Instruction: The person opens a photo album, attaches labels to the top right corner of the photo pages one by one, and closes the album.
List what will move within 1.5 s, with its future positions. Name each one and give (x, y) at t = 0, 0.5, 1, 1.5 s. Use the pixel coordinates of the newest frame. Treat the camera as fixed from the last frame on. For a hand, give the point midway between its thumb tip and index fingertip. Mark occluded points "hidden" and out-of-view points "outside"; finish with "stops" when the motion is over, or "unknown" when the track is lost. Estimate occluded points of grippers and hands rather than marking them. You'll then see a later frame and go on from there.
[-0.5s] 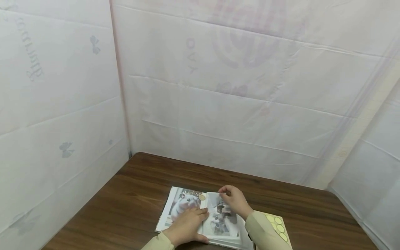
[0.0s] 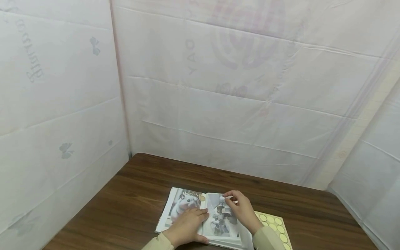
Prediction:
right hand: (219, 199) (227, 211) (235, 219) (236, 222)

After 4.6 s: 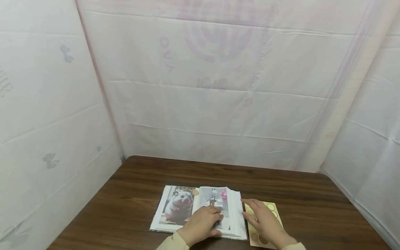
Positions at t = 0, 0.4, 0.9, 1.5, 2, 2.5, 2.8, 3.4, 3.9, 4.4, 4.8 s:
sheet of round gold stickers: (265, 223) (265, 223) (265, 222) (262, 217) stops
left hand: (217, 228) (217, 228) (217, 228) (217, 228) (220, 226) (236, 218) (239, 217) (244, 214) (248, 214) stops
right hand: (237, 208) (250, 217) (254, 226) (252, 219) (252, 218) (252, 219) (252, 219) (252, 219) (252, 218) (254, 216) (253, 215)

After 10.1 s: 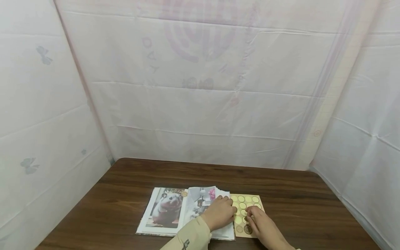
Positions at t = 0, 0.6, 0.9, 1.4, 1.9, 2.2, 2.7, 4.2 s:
round gold sticker label: (248, 218) (247, 218) (247, 219) (247, 218) (243, 211) (239, 209) (234, 204) (217, 195)
left hand: (228, 217) (213, 217) (209, 225) stops
right hand: (243, 221) (243, 220) (244, 220) (244, 220) (240, 211) (236, 209) (230, 203) (214, 194)

